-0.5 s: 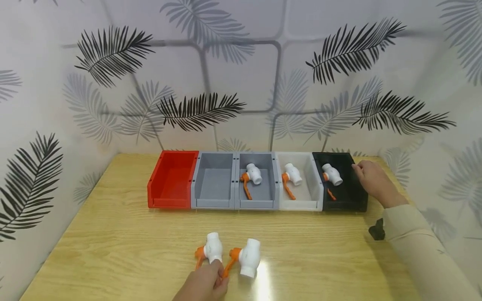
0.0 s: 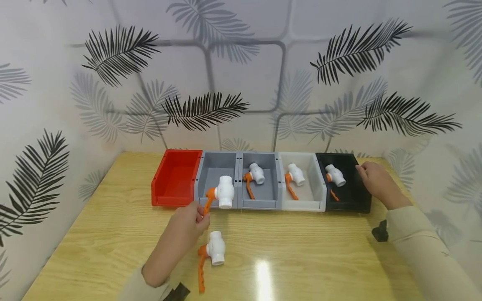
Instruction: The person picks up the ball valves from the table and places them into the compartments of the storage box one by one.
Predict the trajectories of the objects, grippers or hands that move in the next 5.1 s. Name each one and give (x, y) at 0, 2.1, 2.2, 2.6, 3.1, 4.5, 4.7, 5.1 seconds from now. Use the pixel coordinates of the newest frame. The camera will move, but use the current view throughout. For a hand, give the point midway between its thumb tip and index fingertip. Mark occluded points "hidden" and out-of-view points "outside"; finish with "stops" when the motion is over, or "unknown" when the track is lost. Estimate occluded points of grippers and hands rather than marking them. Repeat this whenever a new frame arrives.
white ball valve with orange handle: (221, 193) hidden (224, 175) stops

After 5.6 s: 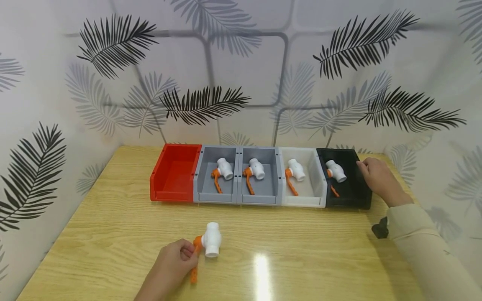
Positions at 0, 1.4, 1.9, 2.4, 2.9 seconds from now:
white ball valve with orange handle: (209, 241) (174, 162) (174, 160) (183, 165) hidden
left hand: (201, 246) (169, 173) (172, 171) (183, 173) unknown

